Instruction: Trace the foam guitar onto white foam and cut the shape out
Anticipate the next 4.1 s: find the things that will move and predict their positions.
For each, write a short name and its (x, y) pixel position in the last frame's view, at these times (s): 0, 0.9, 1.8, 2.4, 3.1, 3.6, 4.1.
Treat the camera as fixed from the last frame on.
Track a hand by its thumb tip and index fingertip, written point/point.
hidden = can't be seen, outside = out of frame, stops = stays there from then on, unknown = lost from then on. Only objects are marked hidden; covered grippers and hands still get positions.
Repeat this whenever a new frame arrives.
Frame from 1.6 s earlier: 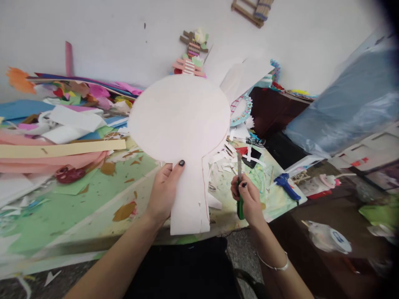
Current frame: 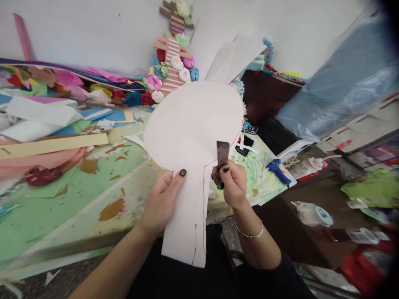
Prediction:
white foam guitar cutout: (192, 149) (182, 143) (143, 129) (148, 132) (155, 126) stops
green utility knife: (222, 167) (213, 169) (205, 184) (203, 182) (201, 178) (194, 199) (190, 200)
left hand: (188, 170)/(187, 184) (181, 169)/(182, 181) (166, 160)/(163, 156) (167, 158)/(166, 155) (171, 160)/(171, 155) (164, 155)/(167, 149) (166, 157)/(172, 158)
right hand: (225, 165)/(214, 177) (214, 167)/(208, 182) (189, 186)/(192, 183) (188, 186)/(190, 181) (189, 174)/(190, 174) (194, 197)/(189, 209) (185, 203)/(191, 212)

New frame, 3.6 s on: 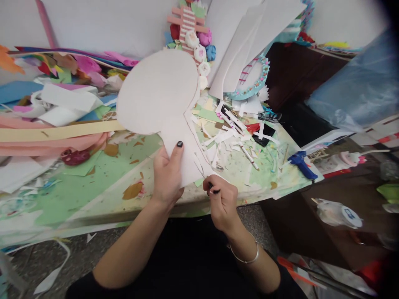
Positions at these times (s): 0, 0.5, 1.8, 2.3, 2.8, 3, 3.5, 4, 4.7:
white foam guitar cutout: (168, 110) (171, 111) (178, 139) (174, 136) (192, 126) (196, 125) (205, 127) (202, 128) (214, 132)
green utility knife: (211, 188) (207, 188) (282, 132) (281, 103) (210, 147) (212, 153) (221, 154) (233, 159) (234, 160)
left hand: (181, 141)/(184, 135) (183, 143)/(189, 144) (154, 171)/(159, 172) (146, 116)/(136, 115) (169, 152)/(168, 141) (175, 157)/(174, 150) (182, 161)/(184, 148) (182, 163)/(184, 148) (189, 168)/(193, 151)
right hand: (211, 186)/(205, 197) (203, 191)/(208, 200) (260, 131)/(260, 129) (263, 98)/(264, 96) (191, 145)/(198, 149) (198, 153)/(200, 157) (206, 150)/(209, 157) (216, 155)/(221, 161) (217, 154)/(220, 161)

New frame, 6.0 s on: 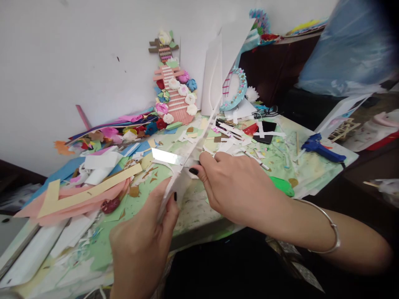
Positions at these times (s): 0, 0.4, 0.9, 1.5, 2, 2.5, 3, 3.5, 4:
white foam guitar cutout: (186, 170) (188, 169) (186, 171) (185, 173) (188, 161) (192, 161) (192, 168) (188, 170) (185, 170)
left hand: (170, 197)/(169, 182) (171, 199)/(172, 184) (171, 198)/(172, 184) (168, 198)/(169, 185) (170, 177)/(176, 157) (175, 183)/(181, 164) (175, 185)/(187, 166) (171, 183)/(180, 160) (166, 182)/(171, 160)
right hand: (198, 168)/(208, 172) (202, 166)/(209, 171) (195, 163)/(204, 167) (199, 164)/(207, 167) (196, 167)/(203, 170) (196, 172)/(203, 176) (205, 169)/(213, 174) (201, 168)/(207, 171) (206, 164)/(211, 172)

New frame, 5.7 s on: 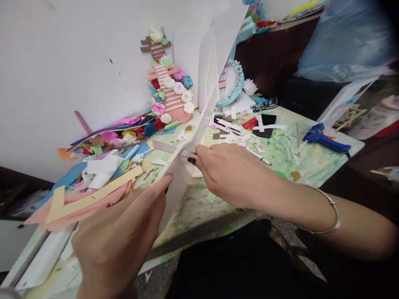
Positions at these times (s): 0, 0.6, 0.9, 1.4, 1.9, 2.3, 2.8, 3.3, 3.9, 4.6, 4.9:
white foam guitar cutout: (180, 171) (182, 170) (182, 170) (186, 169) (176, 175) (166, 186) (166, 183) stops
green utility knife: (213, 161) (223, 161) (226, 161) (232, 162) (223, 162) (208, 166) (201, 165) (205, 162) (205, 160) stops
left hand: (154, 196)/(167, 174) (152, 195)/(164, 177) (155, 194)/(162, 179) (157, 196)/(167, 178) (160, 186)/(152, 170) (154, 176)/(142, 190) (154, 181)/(142, 198) (153, 180)/(142, 198) (154, 181)/(142, 198) (153, 180)/(140, 196) (155, 180)/(139, 196)
right hand: (202, 161)/(205, 168) (208, 157)/(216, 169) (211, 158)/(220, 170) (217, 158)/(226, 173) (207, 163)/(212, 172) (195, 170)/(196, 179) (183, 165)/(189, 173) (194, 163)/(196, 171) (197, 163)/(197, 173) (199, 159)/(197, 164) (193, 158)/(198, 164)

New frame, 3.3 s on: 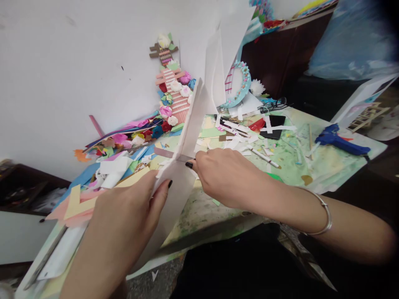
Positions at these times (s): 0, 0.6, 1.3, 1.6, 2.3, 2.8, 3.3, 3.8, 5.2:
white foam guitar cutout: (176, 183) (176, 183) (176, 184) (176, 183) (136, 161) (177, 159) (175, 169) stops
green utility knife: (212, 165) (212, 163) (214, 163) (215, 163) (219, 163) (227, 152) (195, 122) (180, 127) (190, 138)
left hand: (162, 183)/(151, 199) (163, 183)/(151, 199) (162, 182)/(150, 198) (163, 182)/(149, 197) (124, 159)/(115, 176) (164, 166)/(160, 157) (159, 140)/(154, 135) (159, 146)/(153, 142) (162, 151)/(157, 145)
right hand: (201, 166)/(203, 174) (204, 166)/(204, 176) (206, 162)/(204, 167) (200, 161)/(204, 167) (212, 165)/(220, 173) (203, 139)/(198, 134) (171, 101)/(167, 111) (160, 110)/(159, 119) (173, 127)/(173, 141)

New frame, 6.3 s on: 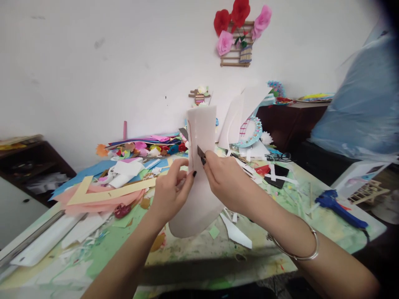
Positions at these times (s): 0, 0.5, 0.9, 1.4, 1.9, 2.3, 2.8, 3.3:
green utility knife: (213, 170) (216, 176) (215, 174) (214, 180) (212, 184) (211, 181) stops
left hand: (192, 175)/(191, 168) (193, 176)/(191, 170) (193, 176)/(192, 169) (193, 175)/(191, 168) (194, 176)/(190, 170) (193, 177)/(191, 170) (194, 176)/(192, 171) (190, 164)/(186, 180)
right hand: (207, 165)/(206, 172) (211, 174)/(208, 181) (211, 168)/(207, 177) (210, 176)/(206, 184) (208, 179)/(204, 185) (206, 173)/(203, 179) (205, 174)/(202, 180) (207, 177)/(203, 181)

